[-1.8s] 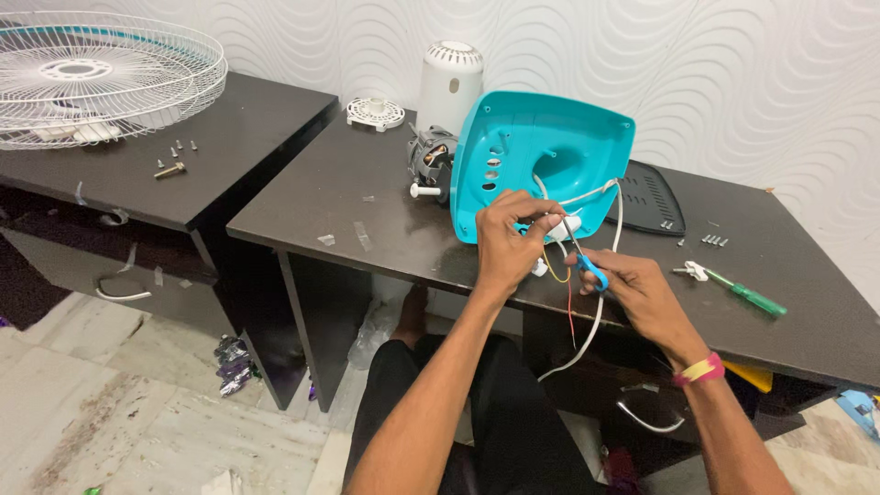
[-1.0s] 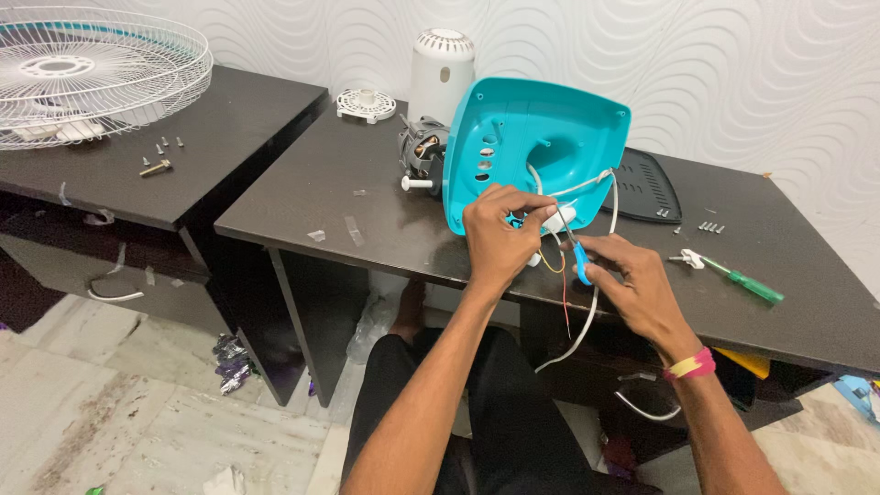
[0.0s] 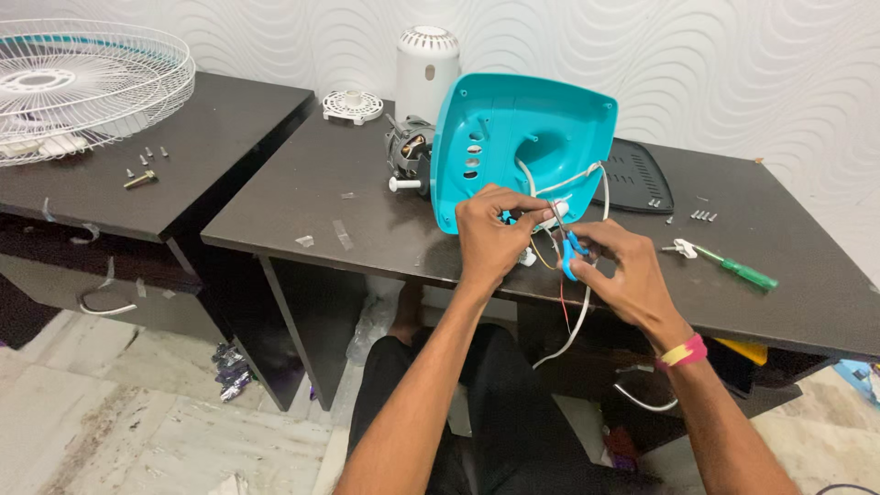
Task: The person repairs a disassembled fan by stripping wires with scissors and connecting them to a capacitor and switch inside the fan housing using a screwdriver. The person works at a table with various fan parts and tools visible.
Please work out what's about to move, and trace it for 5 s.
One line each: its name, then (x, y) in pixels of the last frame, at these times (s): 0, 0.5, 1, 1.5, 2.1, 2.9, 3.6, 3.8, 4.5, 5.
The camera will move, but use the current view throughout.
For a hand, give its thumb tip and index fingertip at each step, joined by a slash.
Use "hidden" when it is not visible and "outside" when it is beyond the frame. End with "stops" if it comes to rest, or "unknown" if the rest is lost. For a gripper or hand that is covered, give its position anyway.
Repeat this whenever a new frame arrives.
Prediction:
blue-handled scissors: (568, 242) (567, 240) (565, 240) (566, 240) (564, 240) (575, 233) (588, 233) (585, 232) stops
push-button switch with attached wires: (529, 241) (530, 243) (530, 244) (530, 244) (528, 245) (527, 244) (519, 256) (518, 254) (519, 251) (511, 250)
left hand: (547, 209)/(547, 200) (546, 211)/(547, 202) (548, 211)/(547, 201) (544, 212)/(549, 206) (548, 211)/(549, 204) (549, 206)/(542, 191) (516, 231)/(520, 206) (516, 235)/(521, 217) (515, 235)/(515, 224) (493, 237)/(495, 223)
right hand: (570, 266)/(567, 231) (562, 260)/(562, 227) (563, 257)/(562, 227) (558, 262)/(566, 231) (564, 252)/(564, 234) (566, 252)/(580, 222) (571, 248)/(580, 220) (568, 251)/(590, 222) (573, 255)/(587, 231) (571, 257)/(587, 232)

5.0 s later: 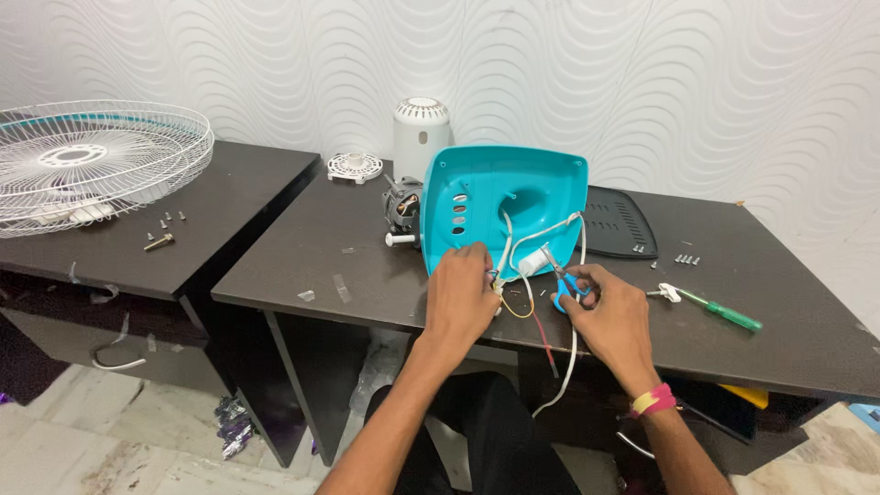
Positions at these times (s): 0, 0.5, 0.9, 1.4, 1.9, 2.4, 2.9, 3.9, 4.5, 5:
blue-handled scissors: (564, 281) (577, 276) (584, 281) (610, 298) (598, 298) (598, 289) (598, 289) (584, 296) stops
push-button switch with attached wires: (500, 293) (502, 293) (497, 297) (496, 289) (499, 290) (500, 294) (511, 283) stops
left hand: (483, 281)/(484, 267) (480, 285)/(483, 267) (486, 273)/(485, 259) (480, 281)/(483, 265) (491, 280)/(486, 278) (493, 271)/(488, 261) (495, 301)/(495, 277) (520, 262)/(515, 257) (527, 270)/(528, 266) (528, 267)/(526, 259)
right hand: (559, 298)/(573, 274) (570, 295)/(590, 274) (582, 299)/(607, 279) (614, 317)/(632, 303) (610, 303)/(619, 293) (510, 251)/(511, 267) (508, 245)/(507, 258) (584, 272)/(584, 271) (590, 312)/(597, 287) (599, 315)/(605, 296)

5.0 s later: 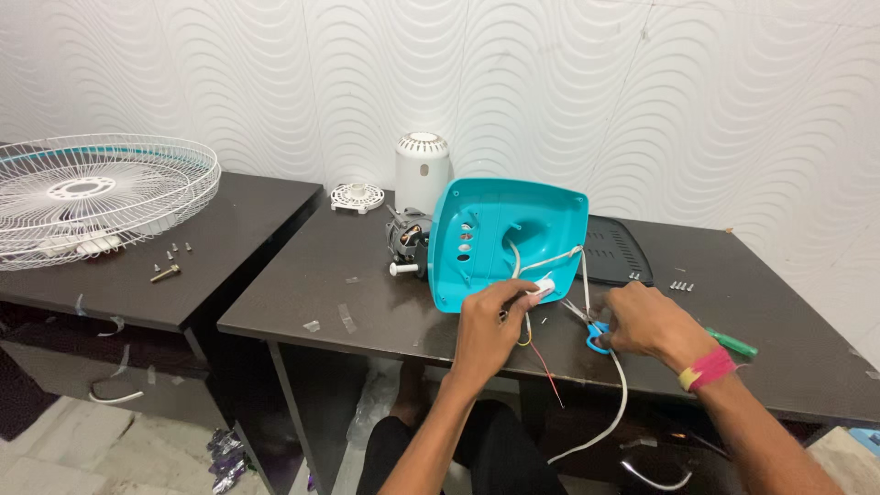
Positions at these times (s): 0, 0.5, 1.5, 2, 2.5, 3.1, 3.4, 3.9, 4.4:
blue-handled scissors: (590, 326) (602, 315) (578, 344) (585, 313) (568, 301) (550, 313) stops
right hand: (605, 342)/(610, 323) (608, 324)/(601, 306) (602, 348)/(571, 327) (591, 332)/(569, 292) (555, 310)/(553, 272) (542, 331)/(542, 298) stops

